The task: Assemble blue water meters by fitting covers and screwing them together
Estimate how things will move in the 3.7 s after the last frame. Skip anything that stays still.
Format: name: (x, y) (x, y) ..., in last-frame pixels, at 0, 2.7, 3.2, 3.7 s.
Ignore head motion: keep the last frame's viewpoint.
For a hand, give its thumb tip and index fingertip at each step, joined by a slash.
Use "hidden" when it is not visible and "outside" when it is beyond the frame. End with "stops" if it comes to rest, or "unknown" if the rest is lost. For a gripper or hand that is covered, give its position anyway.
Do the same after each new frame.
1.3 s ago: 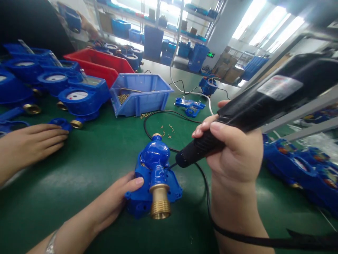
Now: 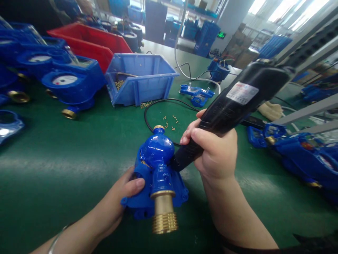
black electric screwdriver: (230, 109) (205, 249) hidden hidden
left hand: (147, 176)/(156, 163) (145, 179)/(154, 169) (146, 182)/(154, 170) (144, 183)/(154, 168)
right hand: (191, 132)/(201, 116) outside unknown

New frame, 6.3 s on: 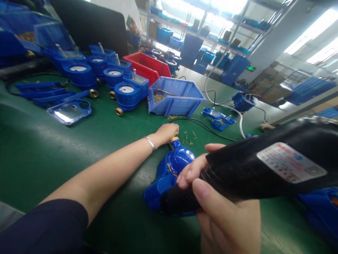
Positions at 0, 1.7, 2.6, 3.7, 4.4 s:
black electric screwdriver: (254, 168) (245, 168) (215, 140) hidden (243, 182)
blue water meter with brass fittings: (170, 176) (166, 185) (159, 177) (183, 199) (200, 217)
left hand: (182, 131)/(181, 130) (170, 183)/(160, 161) (171, 186)/(168, 167) (173, 191)/(168, 177) (225, 202)/(215, 186)
right hand: (195, 176)/(207, 148) (268, 143)/(269, 119) (187, 144)/(201, 131) unknown

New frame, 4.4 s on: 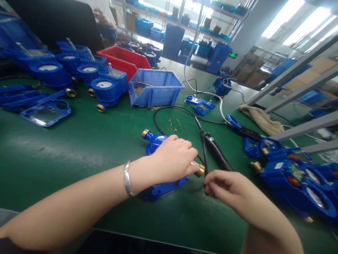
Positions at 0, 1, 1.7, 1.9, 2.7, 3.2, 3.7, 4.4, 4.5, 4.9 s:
blue water meter with brass fittings: (163, 169) (173, 175) (163, 171) (165, 167) (159, 162) (158, 161) (160, 162) (158, 162) (159, 163) (163, 162)
left hand: (199, 167)/(192, 158) (163, 137)/(164, 139) (160, 134)/(160, 145) (150, 141)/(148, 142) (147, 195)/(162, 165) (148, 194)/(162, 164) (156, 192)/(159, 161) (151, 189)/(152, 165) (145, 179)/(147, 162) (154, 146)/(160, 149)
right hand: (208, 177)/(203, 180) (188, 153)/(178, 159) (167, 170)/(173, 140) (170, 163)/(175, 139) unknown

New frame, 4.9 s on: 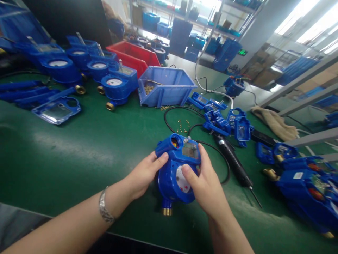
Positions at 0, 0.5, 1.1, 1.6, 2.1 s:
blue water meter with brass fittings: (177, 169) (188, 171) (182, 180) (175, 172) (166, 169)
left hand: (169, 151)/(173, 154) (179, 160)/(175, 151) (187, 172)/(179, 165) (172, 158)/(173, 157) (153, 151)/(152, 150)
right hand: (183, 162)/(197, 143) (211, 160)/(193, 156) (209, 164)/(180, 160) (194, 171)/(194, 150) (161, 167)/(176, 147)

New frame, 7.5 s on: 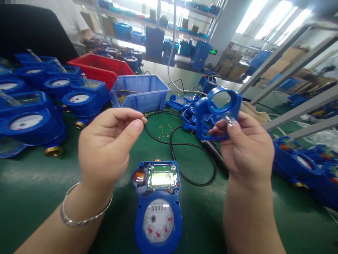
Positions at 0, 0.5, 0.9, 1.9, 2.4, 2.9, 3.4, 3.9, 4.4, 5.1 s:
blue meter cover with clear window: (219, 115) (172, 148) (165, 149) (162, 145) (164, 146) (172, 150) (155, 175) (156, 178) (157, 178) (161, 177)
right hand: (227, 120)/(229, 114) (174, 136)/(155, 145) (189, 127)/(157, 136) (180, 128)/(151, 130) (190, 135)/(161, 136) (173, 176)/(192, 118) (163, 191)/(157, 146) (166, 191)/(155, 154) (166, 194)/(154, 161) (170, 153)/(159, 166)

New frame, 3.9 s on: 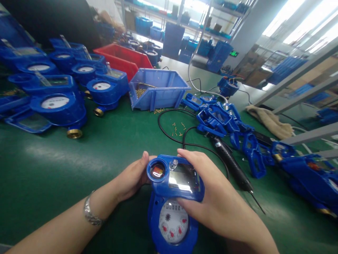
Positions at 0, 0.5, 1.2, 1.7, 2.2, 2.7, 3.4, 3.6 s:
blue water meter with brass fittings: (172, 210) (172, 210) (176, 208) (175, 207) (174, 208) (175, 213) (179, 177) (176, 167)
blue meter cover with clear window: (175, 177) (174, 177) (177, 177) (175, 178) (173, 178) (172, 178) (168, 176) (167, 162)
left hand: (151, 150)/(167, 166) (150, 164)/(168, 163) (177, 187)/(169, 164) (176, 186)/(170, 162) (173, 186)/(167, 164) (172, 191)/(174, 174) (161, 185)/(155, 131) (160, 173)/(151, 125)
right hand: (183, 192)/(177, 152) (182, 196)/(172, 159) (187, 153)/(174, 164) (186, 154)/(172, 162) (187, 154)/(172, 161) (187, 156)/(175, 167) (209, 178)/(185, 131) (212, 158)/(185, 126)

